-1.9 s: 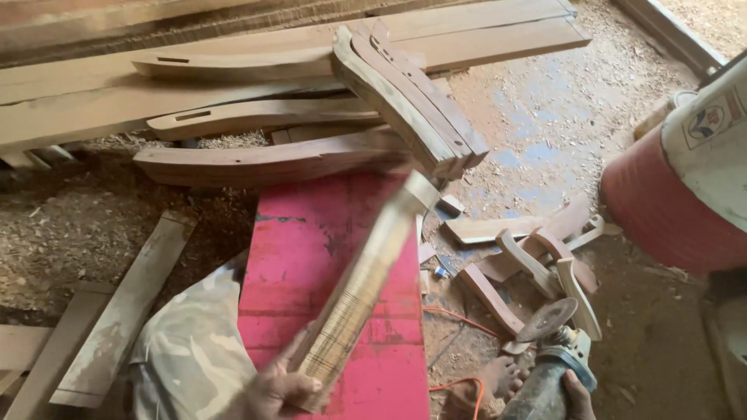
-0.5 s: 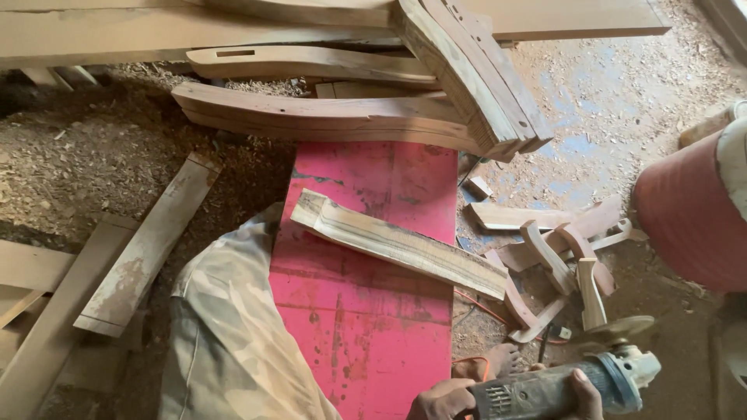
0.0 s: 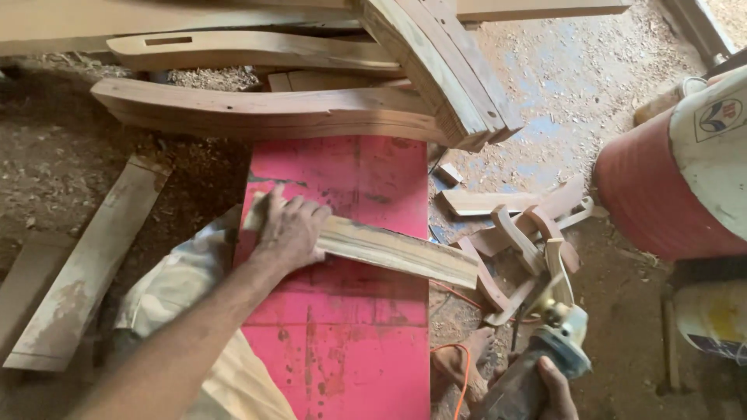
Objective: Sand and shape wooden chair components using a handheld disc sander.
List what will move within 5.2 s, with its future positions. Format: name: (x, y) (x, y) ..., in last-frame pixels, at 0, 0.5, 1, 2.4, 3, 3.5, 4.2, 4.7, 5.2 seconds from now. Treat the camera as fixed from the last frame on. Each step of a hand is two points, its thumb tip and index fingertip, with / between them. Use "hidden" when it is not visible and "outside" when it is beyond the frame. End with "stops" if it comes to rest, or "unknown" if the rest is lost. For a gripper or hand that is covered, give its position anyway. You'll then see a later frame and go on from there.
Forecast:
pale streaked curved wooden chair piece: (364, 243) (333, 236) (329, 237) stops
handheld disc sander with yellow disc: (544, 356) (477, 300) (434, 292) (467, 278) (464, 269) (489, 265) (425, 291) (419, 294) (429, 281)
left hand: (320, 259)/(321, 215) (256, 258)/(267, 209) (256, 256)/(267, 208) (255, 257)/(267, 209) (255, 258)/(267, 209) (258, 260)/(269, 212) (302, 260)/(316, 207) stops
right hand: (544, 363)/(514, 358) (460, 323)/(492, 322) (419, 314)/(455, 296) (445, 295)/(474, 296) (449, 290)/(477, 288) (474, 286)/(494, 289) (416, 317)/(448, 295) (408, 321)/(440, 295) (418, 304)/(445, 289)

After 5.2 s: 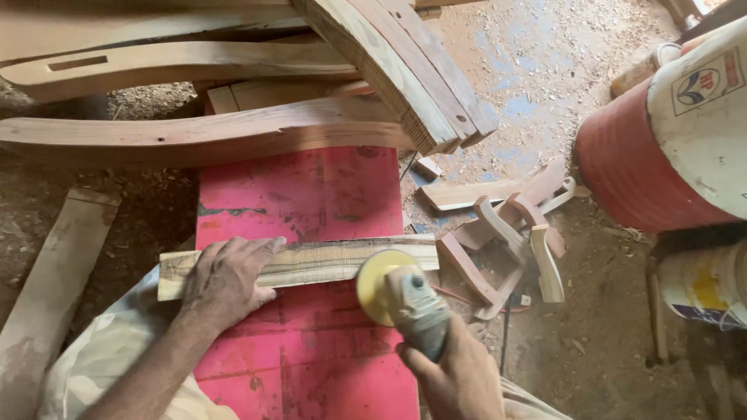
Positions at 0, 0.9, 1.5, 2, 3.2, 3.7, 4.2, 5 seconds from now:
handheld disc sander with yellow disc: (417, 312) (490, 284) (368, 322) (430, 313) (421, 294) (388, 287) (345, 304) (416, 298)
left hand: (271, 296)/(281, 235) (272, 297)/(281, 236) (213, 292)/(226, 242) (208, 289)/(226, 245) stops
right hand: (407, 343)/(435, 317) (471, 308)/(493, 302) (359, 366)/(392, 325) (407, 342)/(443, 327) (401, 327)/(436, 312) (373, 325)/(411, 304) (335, 341)/(373, 309) (400, 327)/(435, 309)

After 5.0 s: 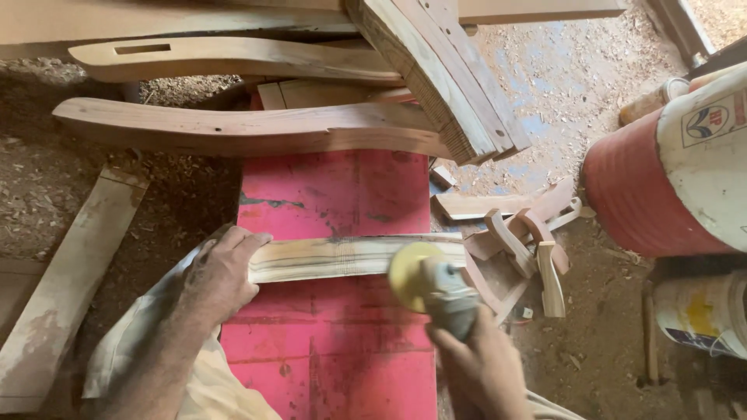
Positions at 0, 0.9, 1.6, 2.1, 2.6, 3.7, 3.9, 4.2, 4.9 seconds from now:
handheld disc sander with yellow disc: (447, 299) (436, 313) (420, 314) (480, 299) (493, 277) (443, 314) (373, 315) (429, 304) (428, 291)
left hand: (243, 274)/(266, 236) (248, 275)/(266, 233) (249, 274)/(265, 232) (247, 275)/(266, 231) (244, 273)/(263, 231) (240, 283)/(252, 229) stops
right hand: (431, 324)/(463, 311) (421, 350)/(452, 324) (410, 347)/(439, 325) (463, 323)/(489, 318) (475, 303)/(496, 301) (412, 344)/(450, 329) (363, 349)/(402, 325) (366, 341)/(404, 315) (402, 319)/(441, 302)

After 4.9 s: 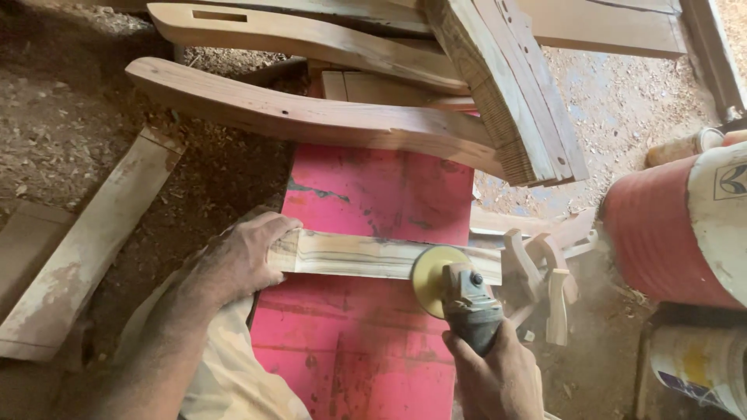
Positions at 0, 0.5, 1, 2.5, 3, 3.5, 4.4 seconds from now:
handheld disc sander with yellow disc: (468, 308) (464, 303) (443, 319) (531, 327) (437, 304) (450, 311) (520, 323)
right hand: (441, 333)/(477, 320) (443, 330)/(481, 314) (424, 354)/(462, 323) (512, 351)/(528, 345) (419, 335)/(456, 308) (436, 348)/(476, 305) (507, 349)/(527, 339)

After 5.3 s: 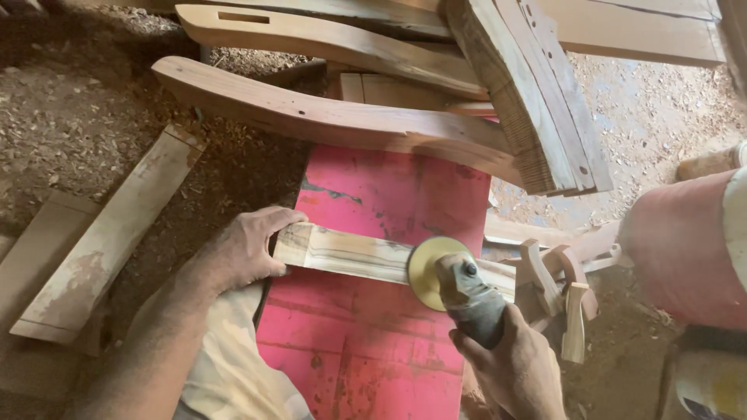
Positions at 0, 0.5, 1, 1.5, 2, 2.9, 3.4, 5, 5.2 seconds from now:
pale streaked curved wooden chair piece: (392, 260) (391, 266) (400, 263) (400, 264) (392, 265) (391, 263) (391, 262) (432, 281) (432, 281)
handheld disc sander with yellow disc: (469, 300) (542, 320) (573, 332) (470, 318) (425, 303) (418, 285) (507, 309) hidden hidden
left hand: (281, 269)/(303, 214) (284, 274)/(307, 217) (290, 272)/(304, 218) (287, 267)/(304, 217) (282, 269)/(300, 216) (281, 270)/(300, 216) (283, 268)/(302, 215) (407, 329)/(382, 266) (350, 302)/(331, 235)
right hand: (453, 332)/(492, 319) (530, 348)/(551, 345) (558, 356)/(572, 357) (456, 352)/(489, 320) (415, 346)/(451, 302) (408, 324)/(447, 303) (491, 338)/(519, 328) unknown

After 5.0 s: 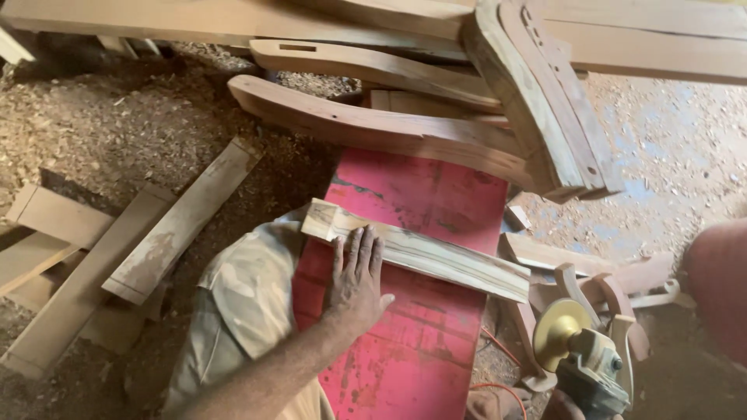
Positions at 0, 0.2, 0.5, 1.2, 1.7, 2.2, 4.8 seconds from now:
pale streaked curved wooden chair piece: (417, 252) (417, 252) (411, 243) (422, 242) (422, 248) (426, 251) (386, 247)
left hand: (394, 297)/(375, 236) (343, 262)/(330, 199) (331, 238)/(341, 184) (334, 223)/(346, 196) (337, 227)/(347, 198) (338, 227)/(346, 201) (482, 277)/(505, 272)

